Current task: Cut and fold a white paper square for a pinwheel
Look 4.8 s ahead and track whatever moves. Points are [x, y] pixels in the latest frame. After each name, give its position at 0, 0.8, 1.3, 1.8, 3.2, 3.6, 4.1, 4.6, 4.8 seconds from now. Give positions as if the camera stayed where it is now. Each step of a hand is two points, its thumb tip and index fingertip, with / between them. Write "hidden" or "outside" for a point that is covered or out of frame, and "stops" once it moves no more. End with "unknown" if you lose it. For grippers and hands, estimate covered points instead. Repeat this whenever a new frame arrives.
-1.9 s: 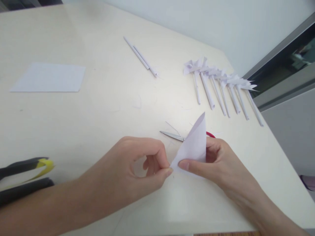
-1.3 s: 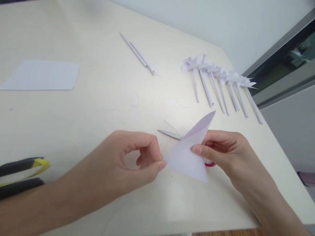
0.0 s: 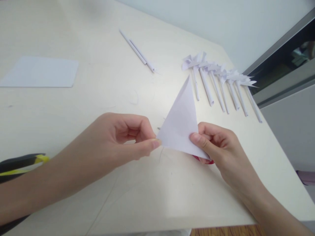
white creased paper square: [181, 125] [176, 119] [187, 159] [184, 161] [184, 162] [187, 170] [188, 159] [186, 151] [182, 144]
left hand: [159, 142]/[146, 155] [160, 139]/[146, 151] [163, 166]/[147, 173] [161, 169]/[148, 176] [159, 171]/[146, 178] [160, 173]/[147, 180] [162, 164]/[148, 173] [161, 160]/[146, 170] [160, 159]/[145, 169]
right hand: [190, 134]/[201, 150] [201, 126]/[195, 138] [184, 138]/[190, 142] [191, 129]/[186, 140] [193, 128]/[196, 138] [200, 124]/[203, 138] [195, 129]/[204, 140] [192, 133]/[198, 141] [186, 147]/[193, 147]

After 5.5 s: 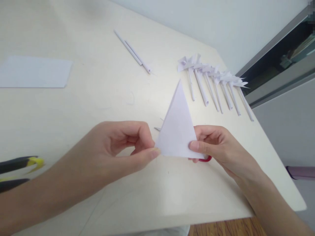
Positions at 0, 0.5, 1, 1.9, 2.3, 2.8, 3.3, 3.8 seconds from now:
white creased paper square: [178, 129] [161, 141] [161, 137] [160, 176] [153, 178] [146, 157] [142, 152] [137, 152]
red-handled scissors: [159, 130] [159, 130] [159, 130] [159, 130] [159, 130] [183, 138] [185, 138] [203, 125]
left hand: [161, 153]/[141, 163] [160, 173]/[168, 167] [160, 150]/[169, 140] [166, 163]/[164, 166] [168, 167]/[173, 164] [158, 151]/[170, 135] [158, 151]/[160, 139] [159, 147]/[156, 137]
right hand: [188, 149]/[195, 153] [177, 158]/[185, 161] [188, 139]/[188, 144] [172, 167]/[180, 168] [178, 152]/[181, 155] [196, 145]/[194, 137] [190, 149]/[191, 145] [224, 144]/[208, 160]

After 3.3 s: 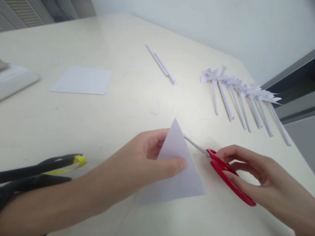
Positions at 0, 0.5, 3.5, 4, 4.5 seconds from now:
white creased paper square: [174, 172] [171, 172] [170, 173] [165, 173] [166, 198]
red-handled scissors: [215, 159] [255, 158] [210, 190] hidden hidden
left hand: [190, 173]/[196, 162] [194, 170]/[193, 161] [188, 153]/[182, 141] [180, 137]/[174, 142] [194, 157]/[189, 142]
right hand: [216, 171]/[216, 166] [278, 185]/[243, 193] [204, 206]/[204, 217] unknown

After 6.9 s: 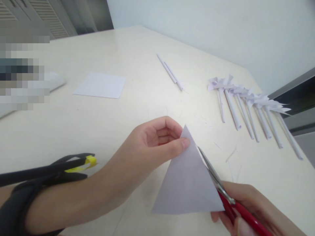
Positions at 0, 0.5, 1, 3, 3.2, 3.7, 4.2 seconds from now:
white creased paper square: [187, 182] [195, 201] [198, 205] [192, 212] [188, 217] [188, 223] [231, 175]
red-handled scissors: hidden hidden [225, 195] [228, 175] [221, 158] [213, 159] [263, 171]
left hand: [193, 137]/[184, 143] [201, 156]/[186, 160] [202, 156]/[187, 166] [201, 168]/[198, 169] [199, 167]/[198, 175] [204, 170]/[202, 182] [223, 188]/[219, 184]

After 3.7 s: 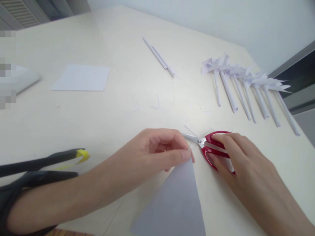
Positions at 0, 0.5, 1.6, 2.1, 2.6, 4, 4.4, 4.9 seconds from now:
white creased paper square: [177, 207] [221, 156] [205, 161] [184, 195] [185, 197] [201, 151] [202, 150] [206, 149]
red-handled scissors: [206, 144] [215, 154] stops
left hand: [194, 154]/[192, 166] [206, 171]/[205, 166] [193, 172]/[199, 163] [196, 164]/[200, 173] [190, 154]/[203, 175] [195, 192]/[193, 204] [201, 198]/[198, 212] [199, 202]/[200, 214]
right hand: [212, 153]/[211, 144] [249, 153]/[225, 187] [216, 157]/[224, 189] [200, 192]/[218, 221] [199, 195]/[219, 225] [232, 141]/[223, 170] [215, 146]/[220, 169] [217, 145]/[222, 167]

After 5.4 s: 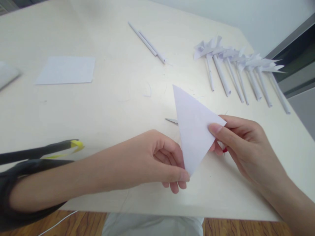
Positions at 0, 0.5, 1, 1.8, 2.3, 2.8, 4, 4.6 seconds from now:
white creased paper square: [196, 129] [196, 129] [188, 134] [189, 117] [192, 24] hidden hidden hidden
left hand: [193, 179]/[191, 189] [190, 178]/[184, 186] [188, 140]/[202, 140] [171, 92]/[172, 81] unknown
right hand: [208, 125]/[213, 145] [208, 126]/[211, 146] [201, 136]/[207, 152] [209, 125]/[218, 135] [218, 44]/[203, 59] unknown

